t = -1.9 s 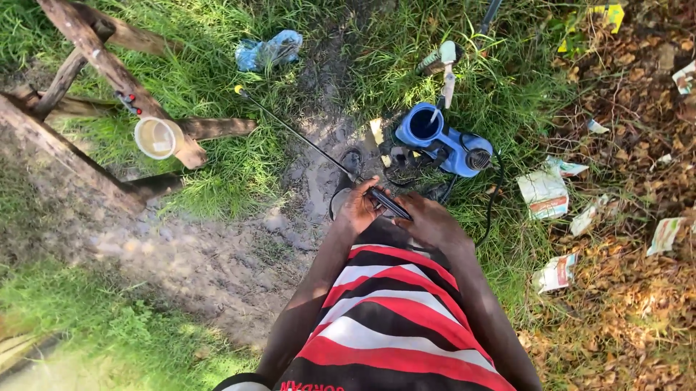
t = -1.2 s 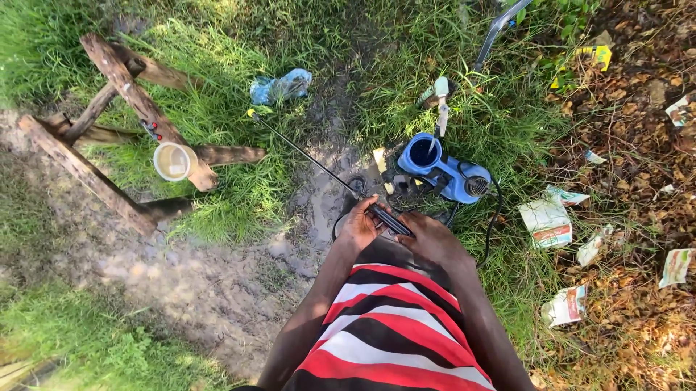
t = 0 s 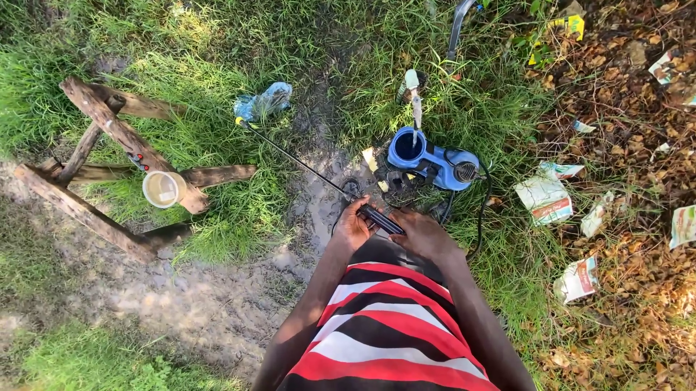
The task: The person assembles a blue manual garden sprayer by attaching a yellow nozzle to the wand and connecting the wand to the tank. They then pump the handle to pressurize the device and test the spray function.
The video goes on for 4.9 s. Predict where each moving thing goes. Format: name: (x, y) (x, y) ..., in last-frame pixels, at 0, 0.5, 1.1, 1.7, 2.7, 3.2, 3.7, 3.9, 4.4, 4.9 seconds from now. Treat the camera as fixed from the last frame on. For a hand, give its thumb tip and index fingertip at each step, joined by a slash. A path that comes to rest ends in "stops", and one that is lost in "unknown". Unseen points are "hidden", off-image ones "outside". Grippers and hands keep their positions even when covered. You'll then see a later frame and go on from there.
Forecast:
black spray wand with yellow nozzle: (322, 177) (325, 179) (328, 179) (329, 177) (332, 178) stops

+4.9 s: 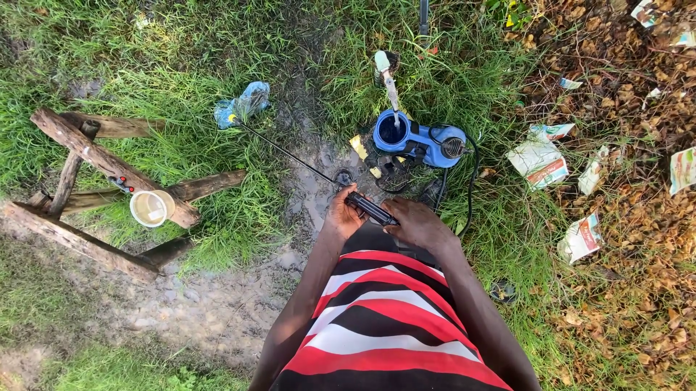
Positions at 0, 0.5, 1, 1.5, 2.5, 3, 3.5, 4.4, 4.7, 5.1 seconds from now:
black spray wand with yellow nozzle: (315, 171) (316, 172) (317, 172) (317, 173) (321, 169) (321, 169) (322, 168) (329, 168) (334, 167) (337, 167)
left hand: (356, 185)/(356, 190) (356, 185)/(356, 191) (356, 185)/(356, 191) (355, 185)/(356, 191) (359, 183)/(360, 189) (359, 183)/(359, 189) (360, 182)/(359, 189) (365, 183)/(365, 189) stops
right hand: (384, 230)/(381, 201) (384, 230)/(381, 202) (384, 232)/(381, 204) (383, 232)/(381, 202) (386, 232)/(385, 203) (388, 230)/(385, 202) (388, 231)/(385, 202) (394, 234)/(392, 205) stops

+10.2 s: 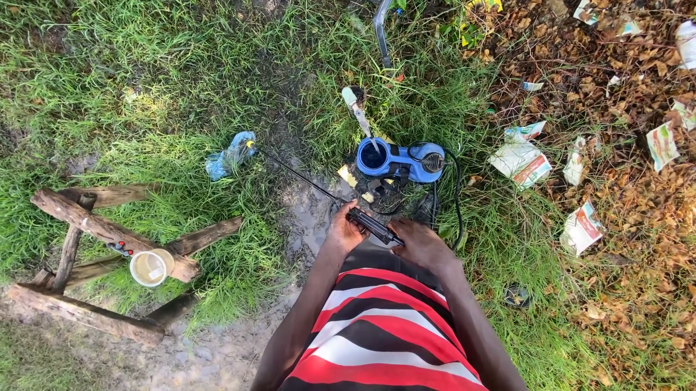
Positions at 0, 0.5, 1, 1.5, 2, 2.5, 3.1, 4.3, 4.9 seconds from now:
black spray wand with yellow nozzle: (326, 192) (354, 219) (360, 194) (353, 209) (278, 148) (271, 172) (294, 185) (289, 188) (306, 172)
left hand: (357, 200)/(358, 208) (352, 202)/(356, 204) (359, 186)/(361, 195) (391, 226)/(391, 221) (368, 207)/(370, 210) (344, 208)/(360, 192) (340, 192)/(343, 191) (340, 186)/(344, 195) (345, 178)/(344, 189)
right hand: (392, 250)/(386, 222) (389, 245)/(383, 226) (440, 260)/(429, 238) (407, 276)/(422, 245) (367, 244)/(361, 214) (348, 237)/(352, 210) (359, 230)/(362, 204) (364, 238)/(357, 214) (378, 232)/(379, 207)

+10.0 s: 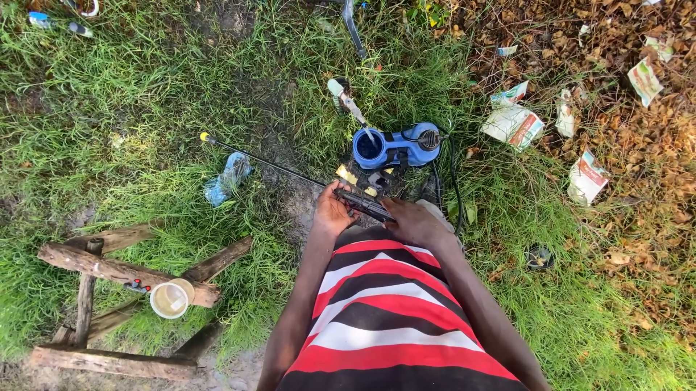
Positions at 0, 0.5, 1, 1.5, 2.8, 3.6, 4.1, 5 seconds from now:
left hand: (338, 181)/(341, 184) (339, 181)/(341, 184) (339, 180)/(341, 184) (339, 180)/(341, 184) (338, 178)/(340, 189) (335, 176)/(339, 185) (331, 176)/(336, 186) (322, 174)/(324, 185)
right hand: (386, 224)/(383, 207) (387, 224)/(382, 207) (387, 224)/(382, 207) (388, 224)/(382, 207) (387, 225)/(377, 195) (382, 224)/(378, 195) (375, 219)/(371, 195) (364, 222)/(363, 194)

